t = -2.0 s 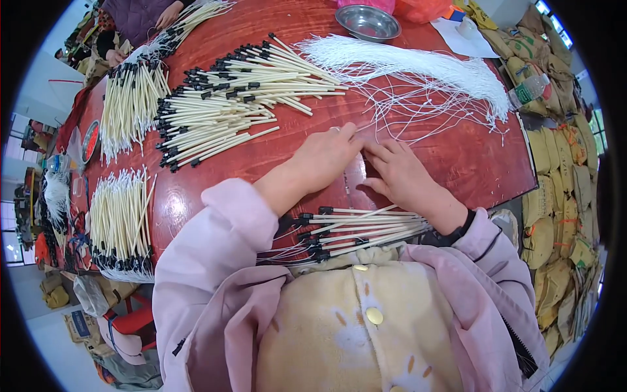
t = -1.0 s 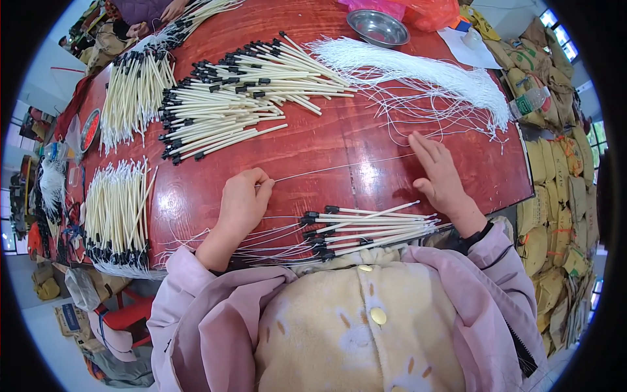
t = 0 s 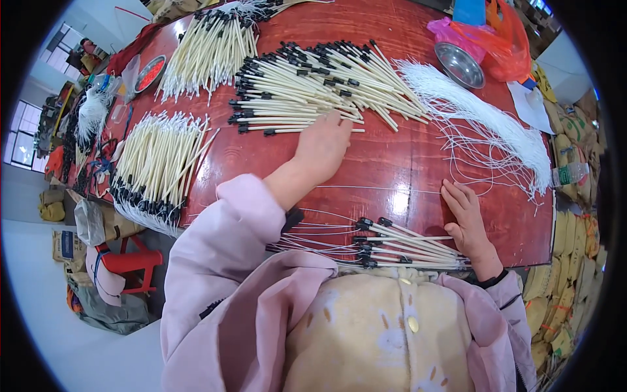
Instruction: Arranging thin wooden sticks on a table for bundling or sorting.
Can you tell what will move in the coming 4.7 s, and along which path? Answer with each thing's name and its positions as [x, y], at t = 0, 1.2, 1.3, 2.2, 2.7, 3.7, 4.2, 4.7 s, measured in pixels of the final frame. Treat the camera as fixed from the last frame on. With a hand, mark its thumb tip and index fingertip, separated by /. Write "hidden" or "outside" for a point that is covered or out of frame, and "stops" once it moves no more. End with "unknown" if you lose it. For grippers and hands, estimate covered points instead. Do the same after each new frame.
cream stick with black tip: [313, 130] [257, 193] [257, 193] [355, 171] [367, 164] [410, 234] stops
thin white string: [382, 188] [382, 188] [382, 188] [381, 174] [320, 159] [319, 212] hidden hidden
left hand: [345, 143]/[339, 130] [287, 188]/[287, 185] [287, 188]/[287, 185] [391, 183]/[392, 176] [315, 165]/[306, 156] [343, 168]/[342, 151] [445, 192]/[449, 186] [445, 190]/[444, 183]

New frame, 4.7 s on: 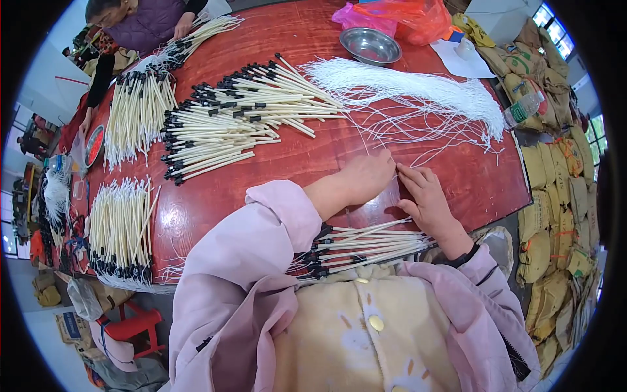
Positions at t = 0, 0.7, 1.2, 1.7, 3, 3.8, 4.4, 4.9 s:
cream stick with black tip: [216, 166] [216, 166] [216, 166] [218, 171] [217, 230] [305, 189] [345, 219] [365, 229]
thin white string: [402, 165] [333, 170] [333, 181] [333, 181] [326, 180] [248, 181] [236, 228] [252, 237]
left hand: [386, 175]/[384, 168] [262, 182]/[257, 186] [243, 201]/[237, 203] [248, 160]/[246, 155] [249, 212]/[246, 207] [288, 195]/[277, 184] [155, 224]/[153, 226] [260, 192]/[258, 173]
right hand: [397, 206]/[402, 174] [397, 194]/[402, 161] [397, 194]/[402, 162] [400, 190]/[402, 163] [397, 187]/[400, 163] [372, 191]/[369, 158] [399, 212]/[404, 211] [385, 195]/[384, 159]

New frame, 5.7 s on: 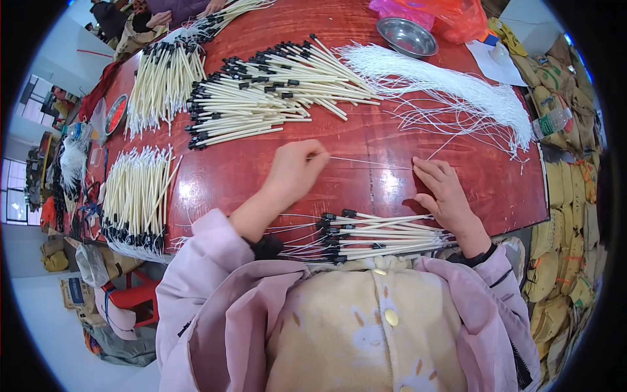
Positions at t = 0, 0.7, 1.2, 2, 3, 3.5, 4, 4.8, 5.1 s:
cream stick with black tip: [238, 136] [238, 136] [242, 150] [224, 210] [236, 202] [326, 171] [322, 178] [382, 215] [386, 218]
thin white string: [377, 164] [346, 181] [346, 181] [346, 181] [346, 171] [277, 188] [282, 182] [261, 212] [289, 219]
left hand: [326, 156]/[320, 160] [275, 143]/[268, 137] [274, 141]/[272, 135] [260, 196]/[260, 193] [273, 192]/[274, 189] [376, 183]/[378, 171] [284, 183]/[279, 174] [185, 223]/[178, 216] [334, 157]/[331, 141]
right hand: [416, 199]/[418, 168] [419, 196]/[419, 167] [418, 195]/[419, 168] [421, 191]/[418, 167] [418, 191]/[418, 166] [386, 200]/[385, 161] [361, 182]/[360, 172] [417, 223]/[417, 213] [419, 178]/[421, 149]

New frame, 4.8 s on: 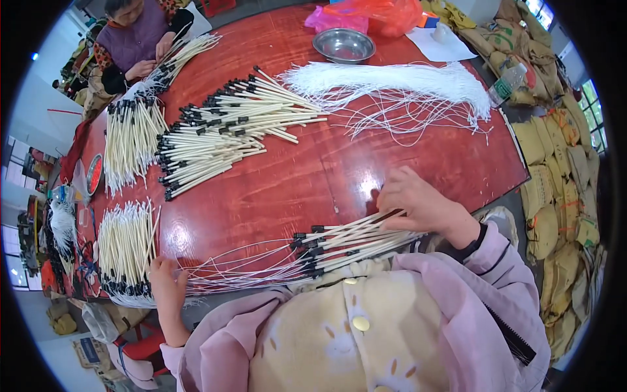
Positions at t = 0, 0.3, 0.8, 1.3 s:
thin white string: [240, 248] [266, 249] hidden hidden
thin white string: hidden hidden [361, 140] [317, 191]
left hand: [177, 269]/[170, 264] [295, 184]/[289, 170] [338, 151]/[339, 148] [258, 232]/[260, 229]
right hand: [387, 226]/[385, 217] [381, 183]/[377, 156] [390, 185]/[387, 155] [366, 185]/[360, 148]

